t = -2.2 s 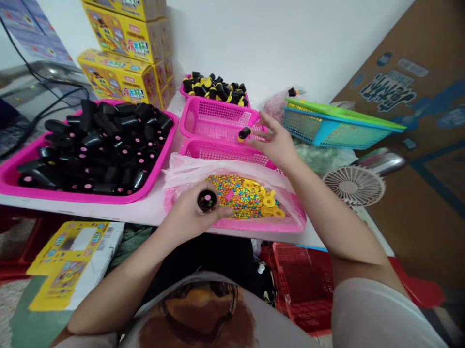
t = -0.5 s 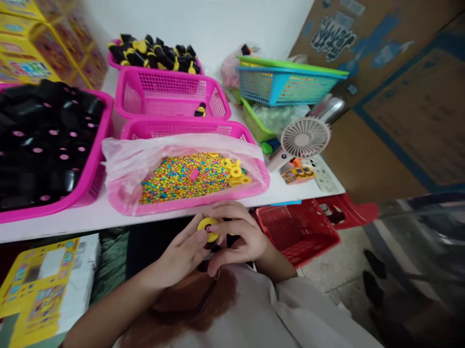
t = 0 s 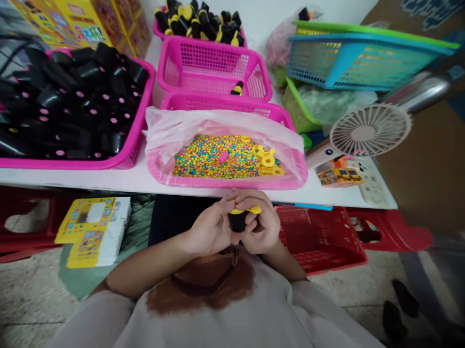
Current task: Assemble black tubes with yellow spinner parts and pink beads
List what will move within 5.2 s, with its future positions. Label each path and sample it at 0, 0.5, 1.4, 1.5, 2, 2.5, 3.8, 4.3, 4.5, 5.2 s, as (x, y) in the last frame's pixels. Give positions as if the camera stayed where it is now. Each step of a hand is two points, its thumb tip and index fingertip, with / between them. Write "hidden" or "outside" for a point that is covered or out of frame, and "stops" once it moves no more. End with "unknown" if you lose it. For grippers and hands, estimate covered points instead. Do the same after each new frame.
black tube with pink center: (237, 220) (239, 239) (237, 240) (240, 243) (241, 244) (238, 242) (208, 79) stops
yellow ring cap with tab: (237, 211) (239, 237) (241, 239) (243, 243) (245, 244) (241, 243) (214, 80) stops
left hand: (241, 201)/(239, 204) (241, 241)/(252, 228) (240, 243)/(241, 248) (240, 244)/(241, 252) (250, 248)/(240, 252) (251, 255)/(250, 241) (110, 132)/(112, 113) (99, 130)/(84, 115) (99, 129)/(96, 116) (204, 154)/(201, 135)
right hand: (241, 215)/(237, 207) (251, 253)/(242, 233) (333, 183)/(315, 185) (335, 162)/(345, 167) (322, 162)/(324, 157) (323, 166)/(332, 159) (297, 177)/(297, 178) (294, 179)/(297, 177) (293, 181)/(297, 179) (229, 153)/(218, 154)

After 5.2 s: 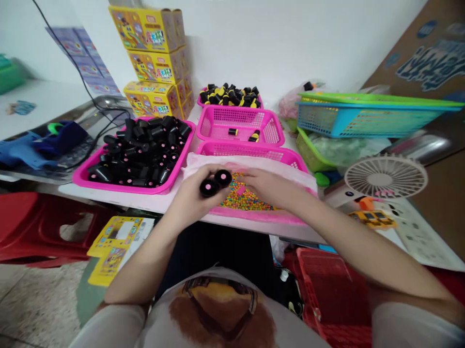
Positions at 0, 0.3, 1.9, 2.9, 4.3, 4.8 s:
black tube with pink center: (223, 178) (229, 180) (229, 183) (224, 180) (227, 183) (232, 186)
black tube with pink center: (209, 188) (216, 187) (220, 189) (214, 184) (216, 187) (221, 191)
small pink scoop: (240, 189) (247, 183) hidden (238, 178) (246, 192) (246, 192)
left hand: (227, 189)/(226, 174) (234, 191)/(232, 171) (236, 192)/(236, 180) (231, 190)/(230, 176) (232, 192)/(231, 180) (237, 194)/(237, 182)

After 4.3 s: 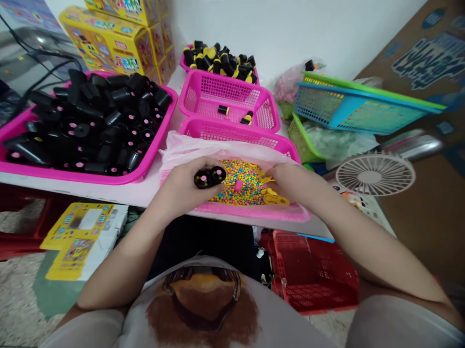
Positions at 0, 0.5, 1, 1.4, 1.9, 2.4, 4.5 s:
black tube with pink center: (217, 175) (224, 179) (251, 213) (248, 219) (247, 217) (250, 216) (243, 120)
black tube with pink center: (203, 179) (209, 185) (231, 216) (230, 223) (227, 221) (226, 218) (219, 196)
yellow ring cap with tab: hidden (275, 192) (266, 217) (254, 215) (251, 213) (253, 211) (249, 121)
left hand: (222, 185)/(222, 171) (228, 189)/(229, 174) (257, 228)/(245, 175) (260, 234)/(244, 184) (258, 230)/(238, 182) (262, 233)/(241, 178) (228, 204)/(215, 195)
right hand: (262, 182)/(265, 184) (280, 188)/(276, 190) (273, 205)/(276, 198) (268, 211)/(249, 207) (243, 229)/(249, 207) (262, 217)/(264, 206) unknown

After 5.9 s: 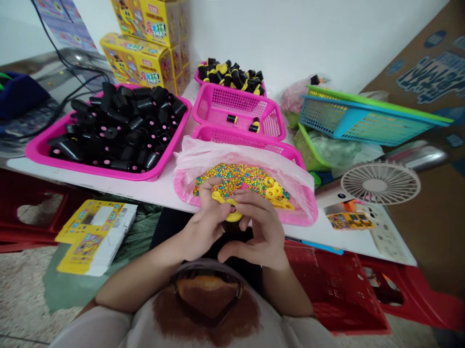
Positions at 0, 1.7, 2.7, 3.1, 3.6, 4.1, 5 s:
black tube with pink center: (232, 221) hidden (219, 121) stops
left hand: (230, 203)/(231, 183) (247, 291)/(260, 251) (101, 155)/(102, 139) (106, 169)/(112, 154) (108, 163)/(111, 150) (116, 165)/(104, 145) (224, 187)/(225, 168)

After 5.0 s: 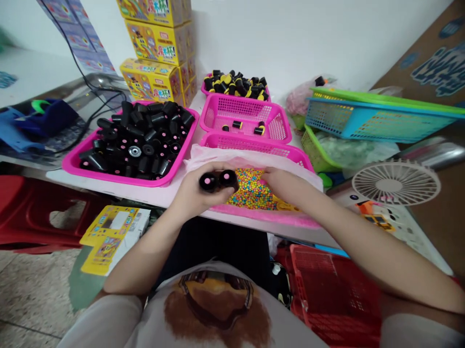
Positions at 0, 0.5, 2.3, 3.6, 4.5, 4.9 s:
black tube with pink center: (227, 179) (234, 179) (234, 178) (231, 175) (232, 175) (238, 184)
black tube with pink center: (209, 182) (220, 183) (219, 182) (220, 179) (219, 179) (222, 188)
small pink scoop: hidden hidden hidden (230, 170) (258, 197) (258, 197)
left hand: (232, 191)/(232, 173) (242, 192)/(240, 174) (242, 193)/(240, 173) (237, 185)/(237, 174) (238, 185)/(238, 172) (246, 199)/(240, 177)
right hand: (266, 182)/(261, 187) (254, 194)/(237, 197) (245, 193)/(238, 196) (239, 167)/(219, 171) (282, 196)/(280, 199) (289, 183)/(267, 185)

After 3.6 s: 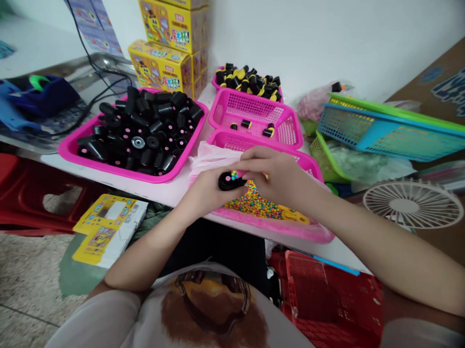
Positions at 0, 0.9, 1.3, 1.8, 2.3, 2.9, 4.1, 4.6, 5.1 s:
black tube with pink center: (239, 178) (240, 178) (247, 190) (249, 225) (260, 234) (262, 234) (273, 249) (254, 233) (282, 137)
black tube with pink center: (227, 181) (226, 181) (229, 192) (232, 222) (242, 229) (245, 230) (251, 242) (236, 230) (241, 227)
yellow ring cap with tab: hidden (289, 202) (297, 202) (257, 225) (262, 231) hidden (277, 248) (258, 232) (288, 139)
small pink scoop: (243, 175) (271, 207) stops
left hand: (245, 189)/(246, 177) (246, 190)/(246, 175) (255, 206)/(249, 182) (259, 239)/(256, 221) (269, 250)/(266, 232) (273, 251)/(268, 236) (278, 267)/(276, 242) (260, 246)/(261, 222) (270, 241)/(250, 236)
right hand: (250, 171)/(228, 173) (287, 203)/(285, 206) (305, 196)/(280, 195) (256, 222)/(249, 215) (255, 249)/(268, 223) (258, 249)/(266, 229) (271, 257)/(255, 228) (258, 238)/(242, 219) (282, 128)/(288, 126)

